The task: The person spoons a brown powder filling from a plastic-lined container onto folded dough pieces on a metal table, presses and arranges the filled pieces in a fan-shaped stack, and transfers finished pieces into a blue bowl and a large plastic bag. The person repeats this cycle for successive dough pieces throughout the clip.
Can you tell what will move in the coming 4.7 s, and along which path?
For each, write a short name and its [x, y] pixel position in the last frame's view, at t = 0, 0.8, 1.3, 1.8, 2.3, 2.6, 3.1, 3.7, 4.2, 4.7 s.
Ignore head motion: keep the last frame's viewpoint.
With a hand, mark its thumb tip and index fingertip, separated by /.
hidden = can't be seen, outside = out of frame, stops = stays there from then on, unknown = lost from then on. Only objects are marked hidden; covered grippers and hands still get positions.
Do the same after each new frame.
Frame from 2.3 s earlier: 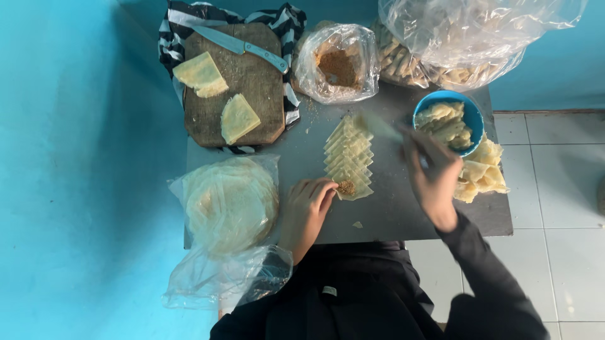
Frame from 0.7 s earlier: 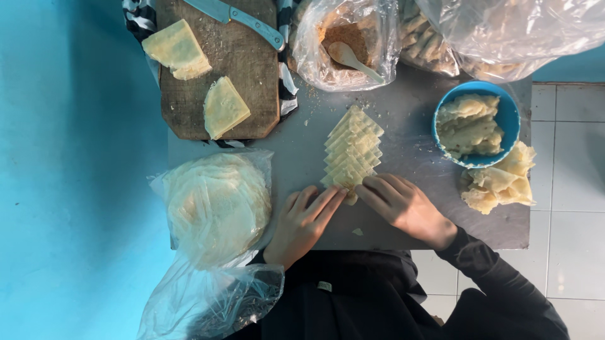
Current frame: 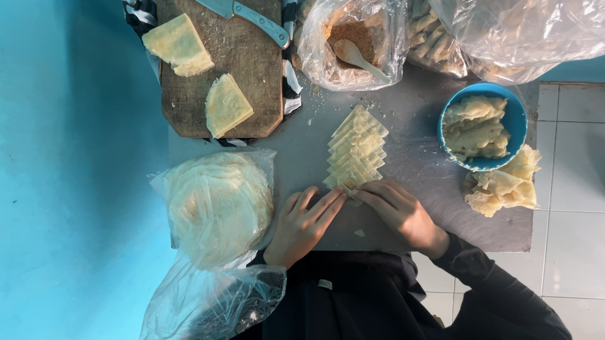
thin dough wrapper: [353, 193] [343, 195] [341, 193] [340, 188] [339, 184] [340, 178] [340, 174] [338, 173] [336, 168] [339, 173]
left hand: [322, 211]/[341, 192] [316, 213]/[334, 192] [331, 212]/[330, 191] [330, 194]/[330, 183] [327, 194]/[326, 180] [330, 183]/[328, 176] [332, 172]/[326, 170] [330, 173]/[327, 171] [335, 166]/[320, 160] [324, 184]/[330, 171]
right hand: [359, 226]/[357, 192] [359, 210]/[349, 193] [356, 205]/[352, 192] [351, 193]/[353, 184] [351, 196]/[350, 181] [353, 182]/[353, 172] [351, 177]/[352, 168] [351, 176]/[350, 169] [351, 172]/[343, 164] [346, 179]/[343, 168]

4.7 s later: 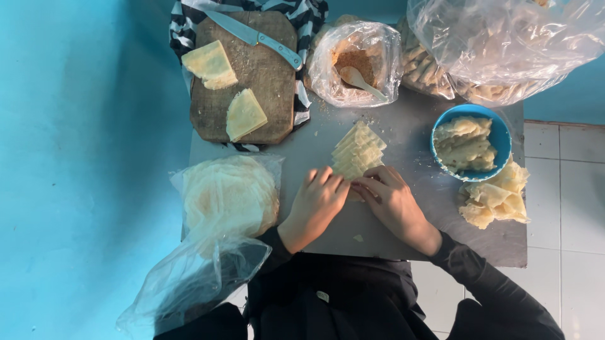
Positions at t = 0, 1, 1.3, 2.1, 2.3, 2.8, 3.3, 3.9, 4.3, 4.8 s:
small pale plastic spoon: [361, 83] [361, 83] [361, 83] [361, 83] [361, 83] [361, 83] [361, 83] [361, 83] [361, 83] [362, 69]
thin dough wrapper: [353, 184] [349, 183] [347, 182] [345, 173] [357, 171] [371, 168] [424, 142] outside hidden hidden
left hand: [337, 194]/[344, 181] [334, 194]/[345, 178] [342, 187]/[344, 176] [337, 189]/[335, 167] [332, 196]/[325, 175] [329, 199]/[324, 192] [329, 194]/[330, 177] [327, 189]/[337, 183] [331, 187]/[338, 182] [337, 185]/[342, 179]
right hand: [359, 191]/[356, 180] [357, 191]/[355, 180] [359, 192]/[355, 180] [359, 181]/[356, 167] [362, 177]/[357, 165] [360, 170]/[365, 157] [450, 169]/[453, 148] outside [397, 97]/[416, 86] [375, 86]/[385, 67]

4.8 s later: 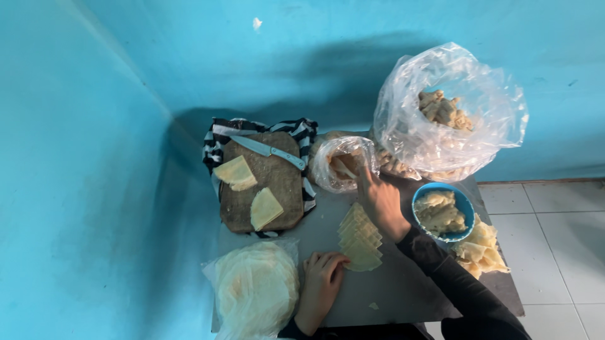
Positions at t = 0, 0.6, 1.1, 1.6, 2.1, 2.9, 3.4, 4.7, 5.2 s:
small pale plastic spoon: [347, 171] [349, 177] [355, 172] [363, 184] [371, 251] [368, 250] [367, 246] [369, 248] [371, 212]
right hand: [359, 182]/[364, 167] [360, 183]/[357, 175] [366, 177]/[363, 172] [390, 193]/[382, 189] [397, 255]/[389, 249] [397, 265]/[388, 254] [396, 256]/[387, 247] [394, 254]/[387, 246] [401, 223]/[393, 217]

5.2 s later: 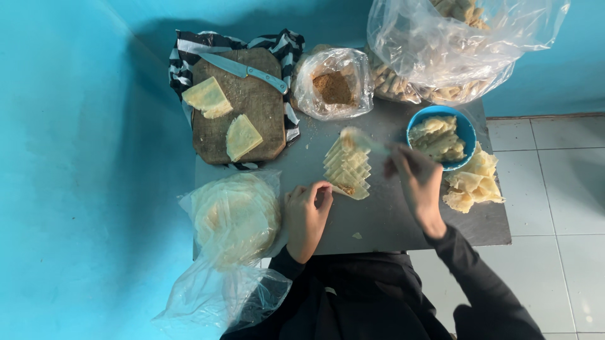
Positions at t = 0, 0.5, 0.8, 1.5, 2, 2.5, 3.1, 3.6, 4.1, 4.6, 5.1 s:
small pale plastic spoon: [365, 143] [348, 100] stops
right hand: [397, 153]/[389, 148] [355, 129]/[353, 104] [362, 203]/[364, 187] [362, 191]/[364, 183] [366, 210]/[349, 191] [370, 202]/[364, 187] [363, 203]/[356, 186] [351, 201]/[350, 189] [361, 211]/[350, 192] [362, 213]/[350, 194] [367, 216]/[350, 199]

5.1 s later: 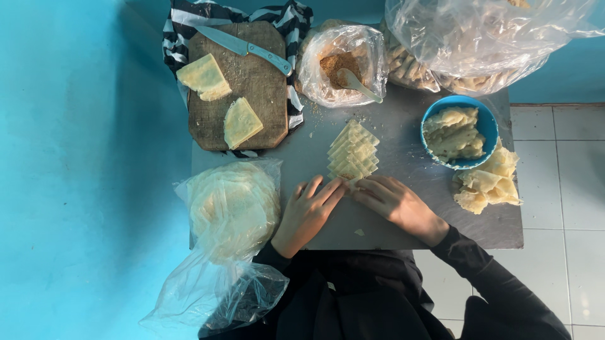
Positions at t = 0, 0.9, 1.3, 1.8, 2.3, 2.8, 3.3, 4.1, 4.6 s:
thin dough wrapper: [350, 185] [351, 182] [349, 181] [350, 173] [350, 171] [351, 170] [352, 166] [350, 163] [356, 166]
left hand: [331, 201]/[342, 184] [344, 186]/[344, 178] [342, 190]/[340, 179] [343, 173]/[336, 171] [344, 173]/[339, 169] [345, 174]/[342, 168] [346, 163]/[336, 161] [342, 159]/[342, 157] [338, 173]/[346, 163]
right hand: [371, 208]/[355, 190] [359, 187]/[363, 178] [360, 188]/[360, 179] [362, 177]/[369, 172] [361, 174]/[363, 167] [362, 178]/[364, 169] [363, 164]/[372, 157] [357, 169]/[357, 162] [363, 173]/[359, 160]

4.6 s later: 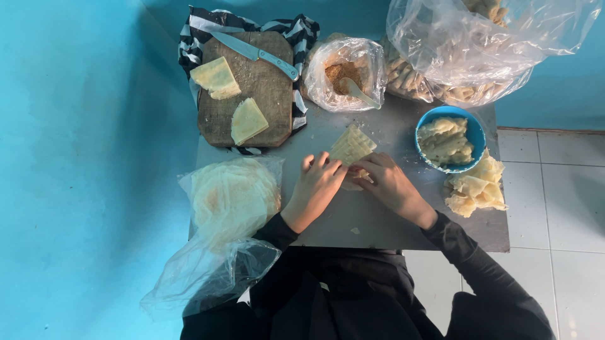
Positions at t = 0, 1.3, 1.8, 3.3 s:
thin dough wrapper: [351, 172] [349, 168] [348, 163] [362, 164]
left hand: [333, 178]/[341, 169] [340, 173]/[343, 166] [342, 172]/[344, 165] [341, 199]/[344, 184]

